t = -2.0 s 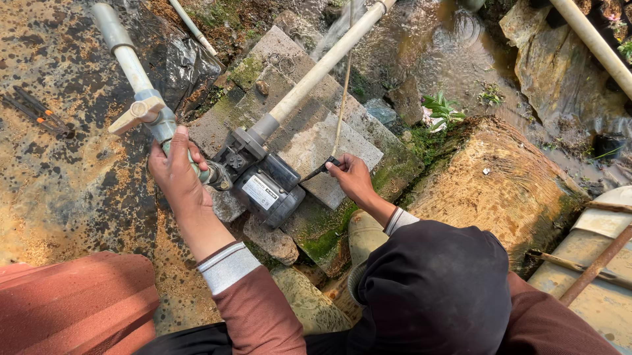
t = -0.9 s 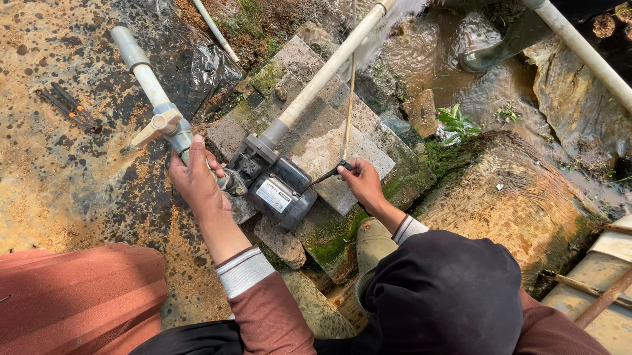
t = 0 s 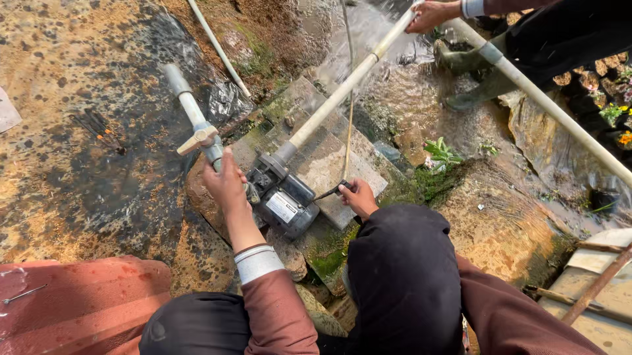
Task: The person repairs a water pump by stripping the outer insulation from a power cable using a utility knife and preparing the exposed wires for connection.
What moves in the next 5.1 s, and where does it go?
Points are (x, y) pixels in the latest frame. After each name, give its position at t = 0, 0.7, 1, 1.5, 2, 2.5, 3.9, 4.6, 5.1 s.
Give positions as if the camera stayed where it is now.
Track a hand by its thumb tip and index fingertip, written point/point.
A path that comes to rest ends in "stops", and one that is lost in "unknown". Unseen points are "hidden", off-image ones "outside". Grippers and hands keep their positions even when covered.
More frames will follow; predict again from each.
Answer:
cream power cable with black taped splice: (348, 153) (349, 153) (349, 154) (349, 147) (344, 150) (341, 155) (335, 163) (324, 149) (336, 149)
wad of black electrical tape: (346, 185) (347, 185) (348, 185) (349, 179) (346, 182) (343, 189) (337, 191) (323, 177) (325, 181)
left hand: (228, 149)/(228, 150) (229, 149)/(226, 148) (230, 148)/(229, 147) (236, 146)/(235, 146) (232, 143)/(230, 143) (216, 154)/(194, 156) (330, 198)/(328, 185) (320, 182)/(320, 183) (321, 181)/(321, 183)
right hand: (340, 185)/(344, 187) (342, 184)/(346, 185) (343, 183)/(347, 185) (346, 179)/(345, 183) (345, 185)/(343, 188) (341, 190)/(341, 196) (342, 192)/(344, 204) (328, 187)/(325, 174) (331, 192)/(330, 177)

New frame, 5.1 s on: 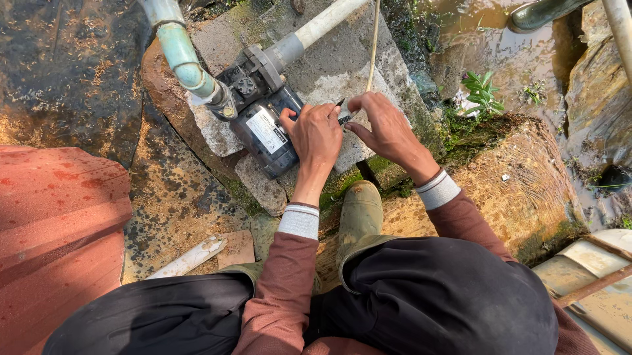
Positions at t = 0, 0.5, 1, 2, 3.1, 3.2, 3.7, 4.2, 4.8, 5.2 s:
cream power cable with black taped splice: (372, 67) (374, 78) (372, 81) (362, 89) (362, 91) (360, 96) (361, 100) (362, 100) (343, 95) (349, 100)
wad of black electrical tape: (344, 110) (353, 124) (350, 125) (356, 125) (353, 141) (352, 140) (350, 143) (344, 144) (331, 208) (331, 208)
left hand: (338, 109)/(336, 110) (337, 110)/(336, 105) (342, 133)/(339, 124) (334, 127)/(336, 116) (370, 111)/(357, 121) (363, 102)/(356, 117) (363, 81)/(361, 94) (364, 80)/(360, 95) (356, 66)/(352, 80) (360, 72)/(357, 87)
right hand: (347, 128)/(352, 108) (357, 132)/(353, 119) (354, 131)/(352, 116) (348, 129)/(351, 135) (355, 141)/(359, 152) (358, 138)/(369, 155) (358, 139)/(362, 149) (359, 141)/(363, 154) (348, 190)/(359, 195) (354, 138)/(350, 131)

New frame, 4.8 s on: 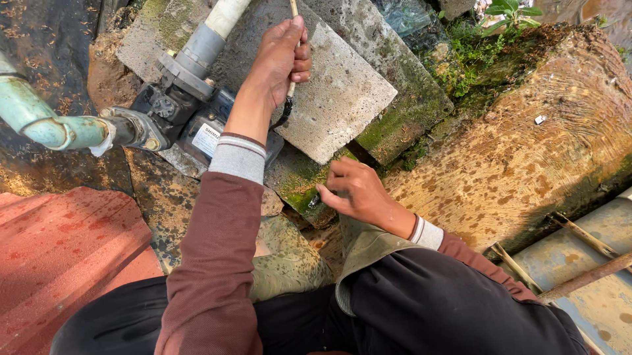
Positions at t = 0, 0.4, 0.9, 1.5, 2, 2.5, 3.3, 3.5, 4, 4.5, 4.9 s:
cream power cable with black taped splice: (295, 64) (302, 70) (303, 67) (311, 70) (315, 69) (310, 68) (314, 74) (318, 73) (318, 73) (317, 75) (314, 78)
left hand: (299, 17)/(301, 38) (305, 26)/(308, 48) (302, 39)/(301, 52) (294, 142)/(285, 126) (300, 137)/(289, 129) (294, 133)/(290, 127) (308, 129)/(309, 118) (308, 128)/(310, 120) (304, 130)/(307, 116) (294, 132)/(298, 119) (297, 132)/(295, 126)
right hand: (320, 190)/(334, 191) (310, 128)/(307, 118) (304, 122)/(303, 118) (309, 124)/(304, 113) (311, 120)/(311, 116) (320, 110)/(314, 106) (319, 124)/(320, 119) (328, 116)/(323, 118) (326, 121)/(322, 123) (326, 116)/(323, 116) (316, 129)/(316, 126)

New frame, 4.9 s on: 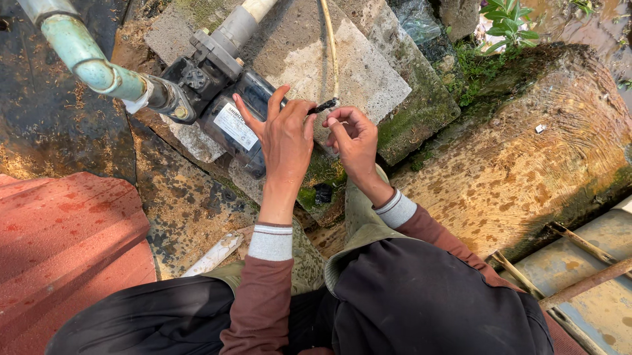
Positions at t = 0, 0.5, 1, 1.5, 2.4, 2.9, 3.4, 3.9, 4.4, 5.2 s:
left hand: (315, 115)/(314, 108) (315, 117)/(315, 110) (309, 115)/(313, 105) (308, 115)/(312, 108) (299, 111)/(301, 110) (311, 112)/(312, 109) (311, 111)/(315, 106) (315, 114)/(313, 107) (328, 103)/(323, 100) (347, 99)/(336, 93)
right hand: (331, 118)/(331, 116) (323, 115)/(322, 111) (326, 109)/(322, 102) (319, 113)/(318, 110) (310, 121)/(307, 110) (311, 117)/(310, 118) (322, 115)/(324, 110) (340, 105)/(337, 104) stops

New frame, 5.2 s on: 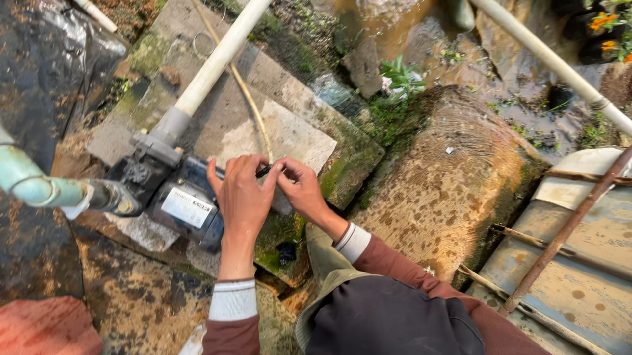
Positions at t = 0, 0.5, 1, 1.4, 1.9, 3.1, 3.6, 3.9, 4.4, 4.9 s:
cream power cable with black taped splice: (263, 133) (256, 126) (250, 119) (248, 123) (248, 127) (266, 116) (266, 116) (278, 97) (297, 93) (301, 94)
left hand: (276, 168)/(265, 166) (276, 160)/(267, 160) (266, 142)/(262, 151) (261, 144)/(264, 151) (260, 149)/(262, 151) outside outside (42, 346)/(41, 324) (117, 291)/(101, 283) (223, 276)/(219, 267)
right hand: (276, 171)/(272, 172) (274, 171)/(270, 167) (268, 176)/(266, 173) (257, 172)/(254, 174) (258, 175)/(250, 166) (389, 229)/(362, 230) (260, 215)/(257, 204) (215, 229)/(202, 220) (218, 222)/(220, 211) (225, 219)/(216, 212)

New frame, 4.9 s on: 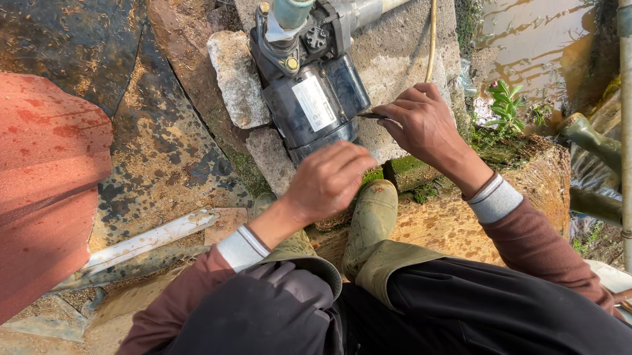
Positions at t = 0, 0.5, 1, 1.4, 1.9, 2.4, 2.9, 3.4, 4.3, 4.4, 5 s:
cream power cable with black taped splice: (431, 65) (435, 55) (445, 49) (449, 48) (455, 39) stops
left hand: (366, 171)/(377, 161) (373, 123)/(381, 108) (379, 119)/(387, 117) (380, 117)/(389, 120) (382, 118)/(388, 126) (379, 119)/(387, 117) stops
right hand: (380, 123)/(376, 111) (383, 120)/(386, 113) (386, 111)/(387, 109) (387, 120)/(386, 114) (386, 110)/(388, 106) (371, 113)/(374, 109) (375, 103)/(380, 103) (369, 113)/(372, 110) (371, 112)/(373, 109) (371, 112)/(373, 109) (377, 100)/(380, 98)

